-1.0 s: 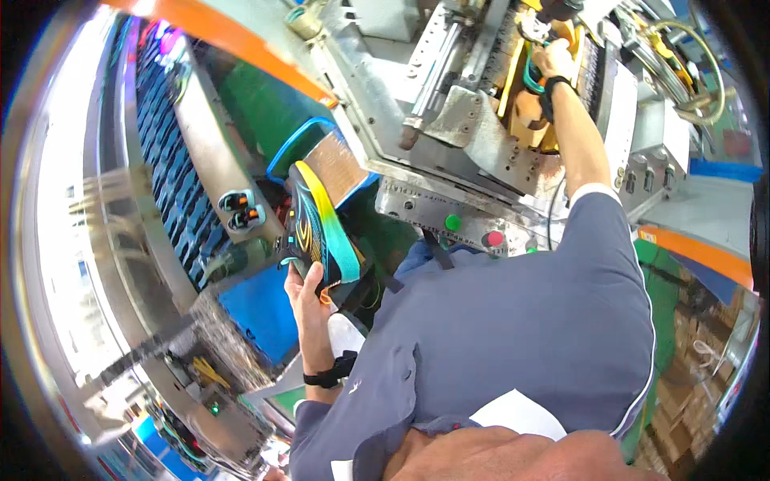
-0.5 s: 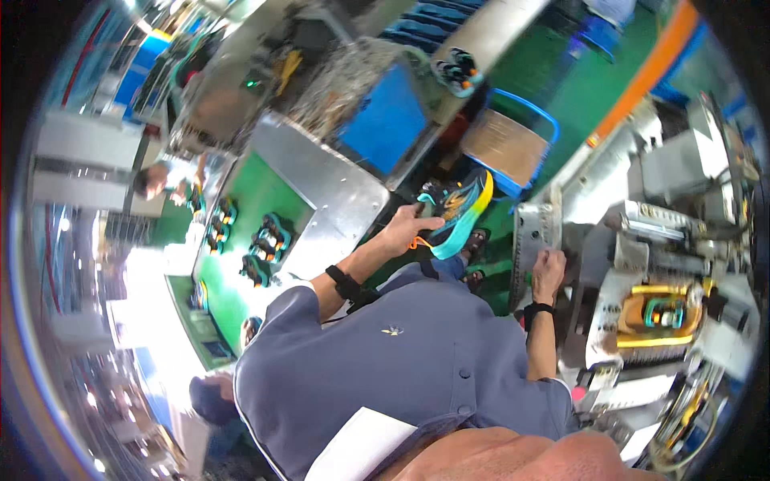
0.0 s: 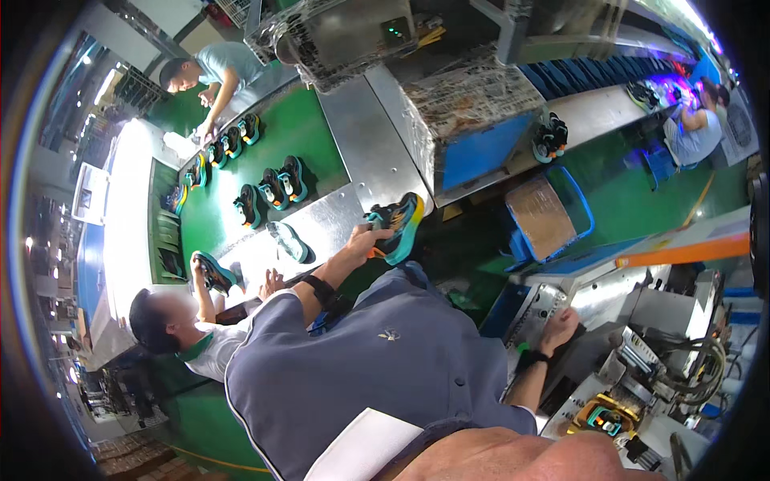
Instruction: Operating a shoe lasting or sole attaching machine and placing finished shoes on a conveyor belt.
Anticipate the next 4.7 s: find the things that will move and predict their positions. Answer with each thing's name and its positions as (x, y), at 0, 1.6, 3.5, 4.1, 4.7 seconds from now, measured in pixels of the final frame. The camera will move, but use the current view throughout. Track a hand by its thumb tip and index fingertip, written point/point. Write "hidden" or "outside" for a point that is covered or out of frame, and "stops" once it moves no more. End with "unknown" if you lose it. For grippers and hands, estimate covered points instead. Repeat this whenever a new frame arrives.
black sneaker with teal and yellow sole: (395, 227) (278, 114) stops
black sneaker with teal and yellow sole: (605, 421) hidden (628, 435) (562, 247) (463, 275)
black sneaker with teal and yellow sole: hidden hidden (569, 473) (601, 417) (599, 426)
left hand: (391, 232)/(390, 230) (403, 165)/(413, 176) (598, 413)/(599, 411) (526, 238)/(529, 225) (434, 267)/(432, 259)
right hand: (564, 309)/(568, 309) outside outside (605, 407)/(607, 415) (536, 329)/(541, 326)

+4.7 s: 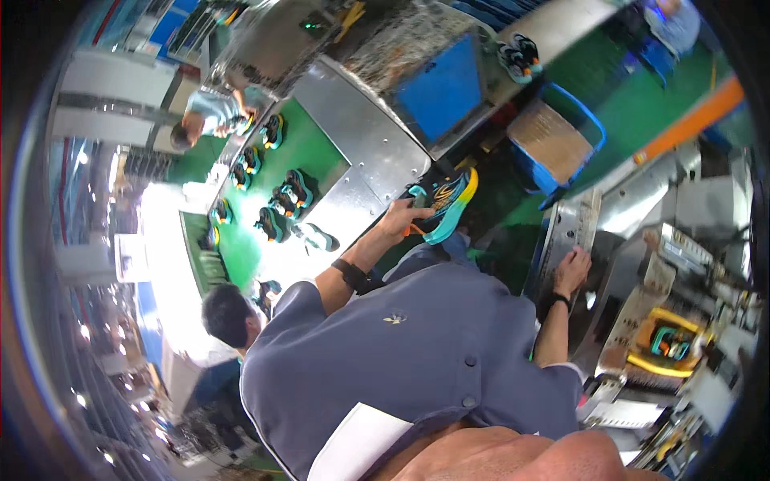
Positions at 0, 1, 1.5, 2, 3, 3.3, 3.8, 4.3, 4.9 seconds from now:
black sneaker with teal and yellow sole: (443, 204) (302, 142) (278, 123) (276, 130) stops
black sneaker with teal and yellow sole: (670, 345) (670, 345) (670, 345) (670, 345) (670, 345) (670, 345) (671, 339) (635, 236) (497, 196)
black sneaker with teal and yellow sole: (240, 9) (240, 9) outside outside (619, 340) (595, 422) (597, 457) (667, 351) (667, 347)
left hand: (431, 212)/(431, 206) (314, 141)/(310, 149) (294, 124)/(286, 132) (347, 149)/(351, 153) (595, 336)/(630, 301) (647, 363)/(647, 347) (666, 345)/(672, 334) (614, 224)/(618, 215) (482, 198)/(482, 197)
right hand: (571, 252)/(576, 248) outside unknown

